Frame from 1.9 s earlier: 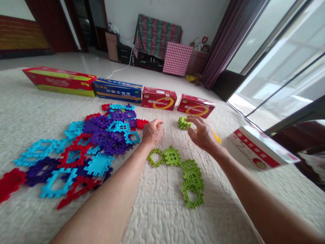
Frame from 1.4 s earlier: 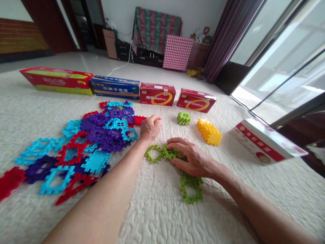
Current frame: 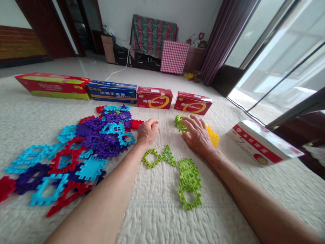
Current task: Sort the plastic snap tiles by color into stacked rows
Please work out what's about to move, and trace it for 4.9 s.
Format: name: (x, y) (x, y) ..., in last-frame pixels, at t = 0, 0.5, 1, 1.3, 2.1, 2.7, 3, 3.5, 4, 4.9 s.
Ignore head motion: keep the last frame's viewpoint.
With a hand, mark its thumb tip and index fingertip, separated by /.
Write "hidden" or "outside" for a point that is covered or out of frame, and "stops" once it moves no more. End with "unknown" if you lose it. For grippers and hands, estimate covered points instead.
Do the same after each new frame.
green square tile with round hole: (151, 159) (151, 159) (151, 159) (151, 159) (180, 137) (181, 135) (182, 125) stops
left hand: (154, 126)/(159, 123) (154, 126)/(159, 123) (154, 126)/(159, 123) (153, 125)/(158, 122) (153, 125)/(157, 122) (153, 125)/(157, 122) (153, 125)/(157, 122) (153, 126)/(158, 123) (154, 144)/(158, 141) (150, 146)/(153, 138)
right hand: (185, 133)/(179, 122) (185, 131)/(179, 120) (169, 164)/(164, 148) (164, 163)/(158, 151) (183, 132)/(179, 133) (181, 139)/(179, 130) (185, 132)/(182, 120) (185, 136)/(177, 129) (176, 152)/(173, 151) (169, 164)/(166, 147)

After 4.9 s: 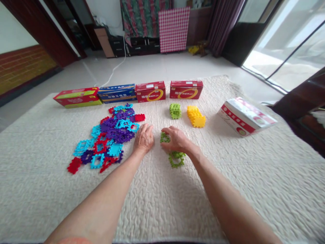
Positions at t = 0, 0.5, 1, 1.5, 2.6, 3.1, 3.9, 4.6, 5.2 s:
green triangle tile: (165, 138) (171, 126) (174, 126) (175, 115) (164, 134) stops
green square lattice tile: (179, 144) (179, 144) (179, 144) (179, 144) (181, 142) (179, 131) (175, 113) stops
right hand: (164, 143)/(162, 131) (175, 124)/(172, 126) (174, 130)/(173, 120) (177, 121)/(174, 111) (185, 138)/(183, 140) (186, 134)/(183, 132) (180, 120)/(174, 114) (178, 131)/(173, 129) (169, 137)/(165, 129)

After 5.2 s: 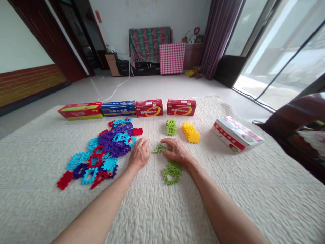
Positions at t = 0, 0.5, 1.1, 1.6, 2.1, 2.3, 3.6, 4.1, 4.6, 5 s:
green triangle tile: (159, 149) (160, 149) (161, 150) (167, 142) (168, 140) (168, 140) (167, 146) stops
green square window tile: (174, 168) (174, 168) (174, 168) (174, 168) (174, 168) (174, 168) (173, 169) (172, 158) (174, 151) (175, 150)
left hand: (147, 146)/(150, 141) (147, 146)/(150, 141) (147, 146)/(150, 141) (147, 146)/(150, 141) (147, 146)/(150, 142) (147, 146)/(150, 142) (147, 146)/(150, 142) (147, 146)/(150, 142) (158, 144)/(163, 138) (169, 150)/(172, 142)
right hand: (165, 152)/(161, 143) (163, 153)/(160, 144) (162, 152)/(159, 145) (168, 144)/(166, 138) (170, 141)/(169, 135) (170, 140)/(170, 134) (178, 164)/(177, 165) (176, 152)/(176, 155) (178, 146)/(179, 145) (180, 146)/(180, 145)

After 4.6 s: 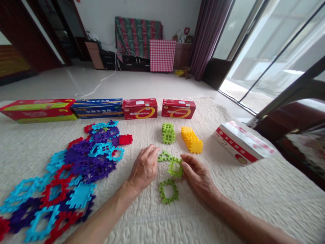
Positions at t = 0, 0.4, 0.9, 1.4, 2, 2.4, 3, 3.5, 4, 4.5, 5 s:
green square window tile: (176, 168) (178, 168) (178, 167) (181, 169) (179, 169) (179, 168) (179, 163) (173, 171) (172, 170) (177, 164) (170, 141)
left hand: (154, 157)/(160, 149) (168, 165)/(171, 154) (163, 164)/(168, 160) (164, 165)/(169, 160) (162, 165)/(169, 160) (162, 166)/(168, 159) (158, 162)/(164, 158) (160, 160)/(164, 158) (159, 159)/(163, 159) (157, 157)/(162, 154) (150, 152)/(157, 149)
right hand: (182, 163)/(180, 158) (184, 163)/(182, 159) (184, 165)/(183, 161) (186, 167)/(185, 164) (184, 172)/(184, 172) (185, 170)/(184, 169) (184, 164)/(185, 161) (176, 180)/(170, 162) (177, 178)/(171, 164) (179, 171)/(177, 159) (170, 150)/(169, 140)

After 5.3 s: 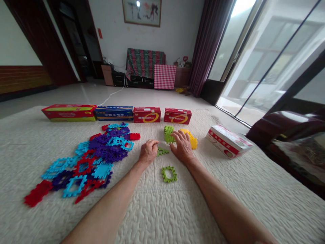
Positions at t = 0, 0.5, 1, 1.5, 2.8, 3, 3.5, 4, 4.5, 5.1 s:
green square tile with round hole: (169, 174) (169, 174) (169, 174) (167, 171) (169, 139) stops
left hand: (154, 145)/(159, 143) (152, 144)/(158, 143) (152, 144)/(158, 143) (153, 145)/(159, 144) (153, 145)/(160, 144) (153, 145)/(160, 144) (153, 145)/(160, 144) (152, 145)/(158, 143) (151, 146)/(158, 143) (147, 144)/(154, 141)
right hand: (171, 144)/(170, 135) (173, 144)/(168, 138) (172, 168)/(169, 163) (170, 176)/(164, 170) (170, 145)/(167, 136) (171, 145)/(168, 136) (171, 145)/(169, 136) (169, 151)/(161, 145) (162, 154)/(159, 149) (157, 151)/(153, 146)

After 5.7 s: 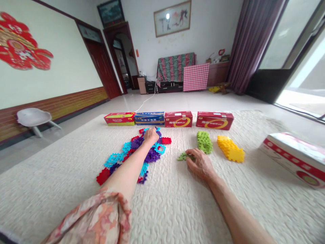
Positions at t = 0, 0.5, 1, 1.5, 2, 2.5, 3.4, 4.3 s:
green square snap tile: hidden (151, 135) (152, 133) (177, 143) (183, 156) (186, 156) (186, 157) (203, 147)
left hand: (156, 134)/(158, 132) (150, 136)/(151, 138) (154, 136)/(151, 136) (171, 143)/(174, 143) (175, 153)/(178, 148) (177, 154)/(181, 147) (176, 154)/(182, 148) (177, 155)/(182, 150)
right hand: (188, 158)/(185, 155) (188, 158)/(185, 155) (188, 158)/(185, 155) (189, 158)/(185, 153) (190, 162)/(184, 153) (190, 162)/(185, 147) (186, 162)/(182, 150) (205, 154)/(204, 140)

